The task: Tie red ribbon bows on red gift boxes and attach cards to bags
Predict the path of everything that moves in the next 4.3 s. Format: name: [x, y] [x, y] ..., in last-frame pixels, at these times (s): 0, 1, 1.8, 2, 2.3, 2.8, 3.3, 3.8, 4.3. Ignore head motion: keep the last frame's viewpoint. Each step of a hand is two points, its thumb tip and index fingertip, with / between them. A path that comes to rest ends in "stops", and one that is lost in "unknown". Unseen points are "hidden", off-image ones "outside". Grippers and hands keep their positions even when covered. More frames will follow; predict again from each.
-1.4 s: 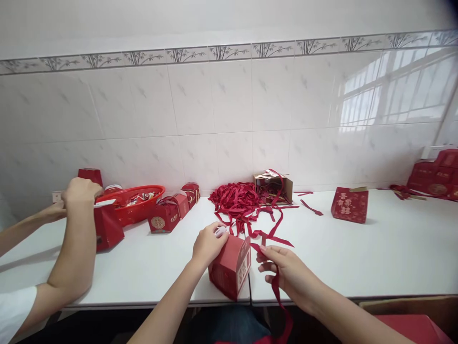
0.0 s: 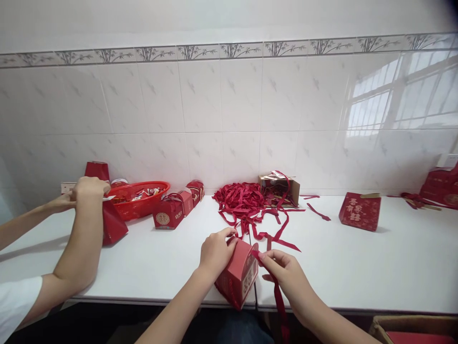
red gift box with cord handle: [238, 272] [242, 277] [243, 276] [243, 277] [244, 275] [243, 273] [247, 279] stops
red satin ribbon: [278, 294] [275, 296] [276, 303] [279, 307] [280, 310] [265, 303] [257, 267] [255, 269] [255, 270]
left hand: [235, 239]/[237, 235] [239, 240]/[242, 236] [239, 239]/[243, 235] [240, 239]/[243, 235] [242, 241]/[244, 234] [240, 237]/[244, 231] [235, 245]/[234, 234] [225, 252]/[226, 240] [227, 248]/[226, 242]
right hand: [257, 251]/[260, 264] [249, 256]/[244, 251] [270, 271]/[263, 267] [273, 277]/[264, 269] [272, 274]/[270, 268] [311, 204]/[309, 207] [244, 225]/[243, 229] [228, 236]/[235, 233] [226, 239]/[234, 235]

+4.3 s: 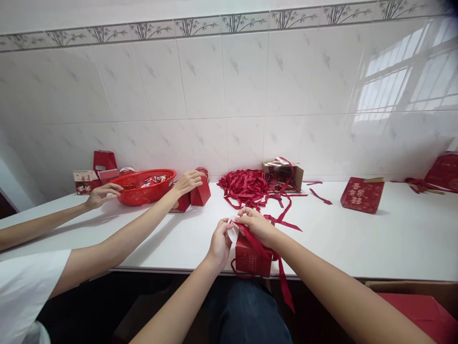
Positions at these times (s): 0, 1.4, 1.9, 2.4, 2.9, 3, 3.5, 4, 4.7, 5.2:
red satin ribbon: [259, 245] [251, 222] [259, 228] [256, 231] [256, 225] [256, 225] [253, 223] [254, 221] [253, 213] [253, 207]
left hand: [234, 227]/[232, 222] [209, 228]/[209, 232] [247, 223]/[239, 223] [240, 227]/[225, 238] [222, 225]/[222, 237] [228, 244]/[230, 253] [223, 231]/[223, 225] [210, 192]/[213, 192] [252, 164]/[253, 173] [250, 183]/[249, 192]
right hand: [233, 218]/[240, 215] [267, 215]/[273, 220] [263, 232]/[275, 238] [271, 232]/[281, 245] [285, 233]/[284, 238] [282, 248]/[277, 252] [290, 221]/[288, 226] [297, 197]/[296, 199] [261, 167]/[260, 167] [259, 181]/[253, 187]

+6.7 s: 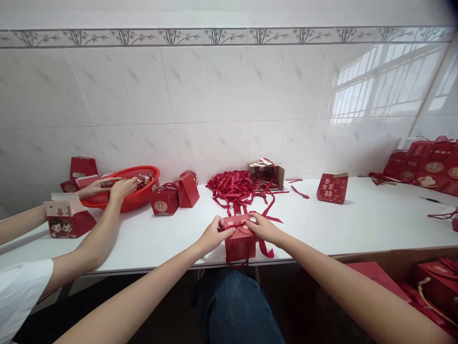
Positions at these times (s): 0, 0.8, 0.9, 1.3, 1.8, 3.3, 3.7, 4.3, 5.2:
red gift box with cord handle: [240, 240] [244, 244] [247, 246] [249, 246] [245, 246] [251, 241] [281, 210] [313, 178] [313, 178]
red satin ribbon: [238, 224] [240, 219] [240, 221] [242, 225] [243, 227] [240, 228] [291, 205] [349, 180] hidden
wedding couple illustration card: hidden hidden hidden hidden hidden hidden hidden [260, 162] [256, 152]
left hand: [234, 229]/[223, 228] [236, 218]/[240, 225] [237, 221]/[241, 225] [237, 227]/[241, 230] [242, 228]/[245, 234] [210, 209]/[208, 208] [206, 215]/[201, 210] [220, 213]/[222, 207] [207, 200]/[201, 191]
right hand: [246, 222]/[247, 216] [248, 214]/[249, 223] [246, 217]/[248, 225] [245, 227]/[247, 230] [250, 233]/[253, 233] [256, 260]/[240, 231] unknown

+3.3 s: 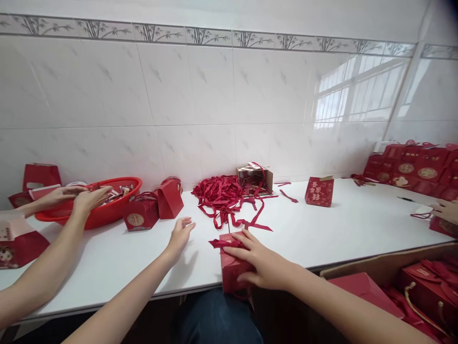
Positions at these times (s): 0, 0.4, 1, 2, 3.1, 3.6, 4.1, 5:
red gift box with cord handle: [235, 265] [270, 223] [301, 185] [301, 185] [301, 185] [301, 185] hidden hidden
red satin ribbon: [225, 244] [281, 214] [336, 184] hidden hidden hidden hidden hidden
plain red paper gift bag: [170, 200] [170, 200] [170, 200] [170, 200] [210, 182] [211, 193] [214, 194] [216, 193]
wedding couple illustration card: hidden hidden [249, 167] [243, 157] [254, 151] [233, 166] [215, 180] [216, 180]
left hand: [193, 222]/[191, 220] [190, 227]/[184, 222] [206, 223]/[209, 217] [192, 210]/[184, 201] [208, 167]/[206, 167] [214, 169]/[213, 165] [210, 162]/[209, 164] [216, 166]/[210, 165]

